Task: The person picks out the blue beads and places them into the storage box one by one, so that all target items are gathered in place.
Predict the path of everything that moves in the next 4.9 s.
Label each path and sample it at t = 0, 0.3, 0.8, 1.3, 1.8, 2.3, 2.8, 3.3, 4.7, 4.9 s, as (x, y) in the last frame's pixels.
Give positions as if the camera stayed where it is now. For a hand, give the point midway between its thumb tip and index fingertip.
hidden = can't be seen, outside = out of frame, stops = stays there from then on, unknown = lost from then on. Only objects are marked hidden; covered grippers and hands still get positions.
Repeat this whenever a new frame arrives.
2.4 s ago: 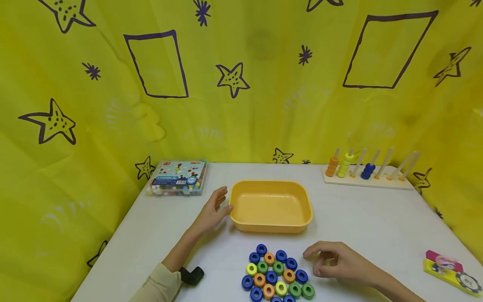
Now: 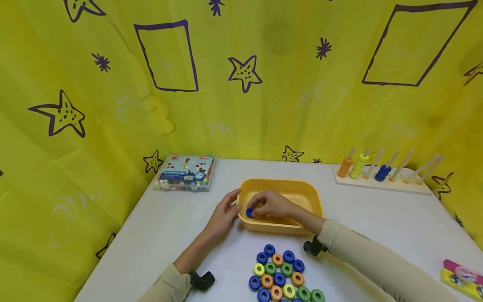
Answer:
blue ring bead: (298, 266) (298, 266) (298, 266) (298, 266) (301, 257) (260, 201) (250, 203) stops
blue ring bead: (288, 256) (288, 256) (288, 256) (288, 256) (288, 256) (288, 256) (288, 256) (288, 256) (289, 252) (283, 236)
right hand: (253, 212) (258, 207) (302, 251) (304, 268) (305, 257) (265, 202) (254, 202) (258, 200) (293, 254) (288, 237)

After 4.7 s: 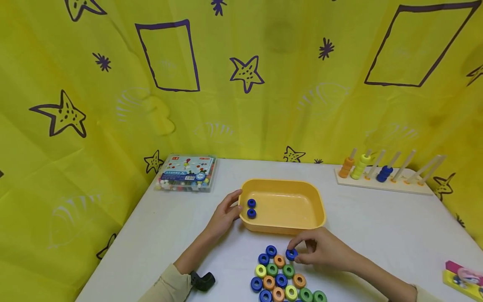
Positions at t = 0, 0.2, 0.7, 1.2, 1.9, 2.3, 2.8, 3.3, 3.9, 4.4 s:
blue ring bead: (291, 253) (285, 237) (264, 209) (262, 213) stops
blue ring bead: (271, 251) (271, 251) (271, 251) (271, 251) (271, 251) (271, 251) (271, 251) (272, 248) (265, 197) (261, 202)
right hand: (295, 255) (290, 238) (268, 210) (265, 215) (275, 225) (273, 252) (272, 252) (274, 251) (267, 199) (263, 202)

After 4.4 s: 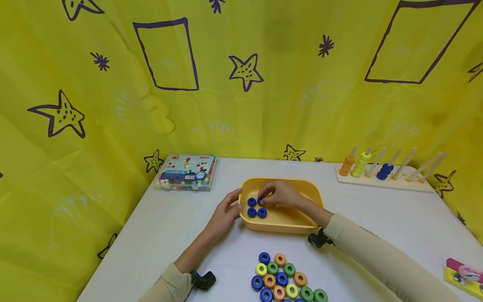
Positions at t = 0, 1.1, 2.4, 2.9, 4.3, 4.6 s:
blue ring bead: (264, 258) (264, 258) (264, 258) (264, 256) (271, 200) (271, 200)
right hand: (264, 201) (270, 254) (268, 259) (267, 257) (275, 199) (280, 208)

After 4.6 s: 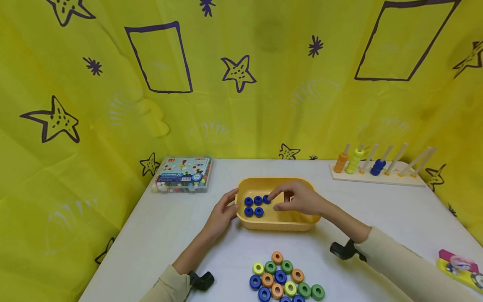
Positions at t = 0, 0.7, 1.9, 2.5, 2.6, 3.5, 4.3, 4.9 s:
blue ring bead: (299, 299) (299, 299) hidden (277, 213) (273, 205) (270, 211) stops
right hand: (276, 207) (306, 299) outside (283, 214) (279, 207) (275, 212) (291, 301) outside

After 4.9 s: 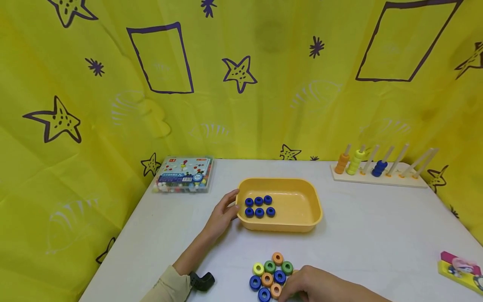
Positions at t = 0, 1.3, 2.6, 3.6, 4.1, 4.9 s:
blue ring bead: (255, 283) (255, 283) (255, 283) (254, 284) (264, 237) (282, 210)
right hand: outside (280, 196) (261, 262) (257, 286) (268, 239) (285, 210)

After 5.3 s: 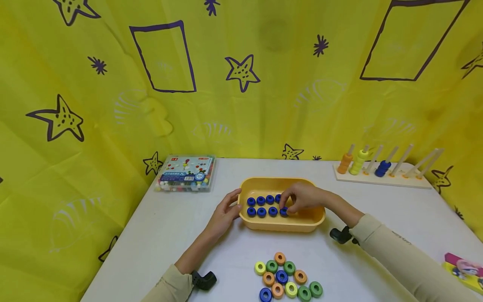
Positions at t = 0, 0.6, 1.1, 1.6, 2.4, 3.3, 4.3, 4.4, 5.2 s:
blue ring bead: (281, 277) (281, 277) (281, 277) (282, 278) (259, 201) (256, 205) stops
right hand: (287, 211) (287, 259) (287, 279) (285, 279) (262, 202) (259, 205) (264, 251) (267, 275) (269, 301)

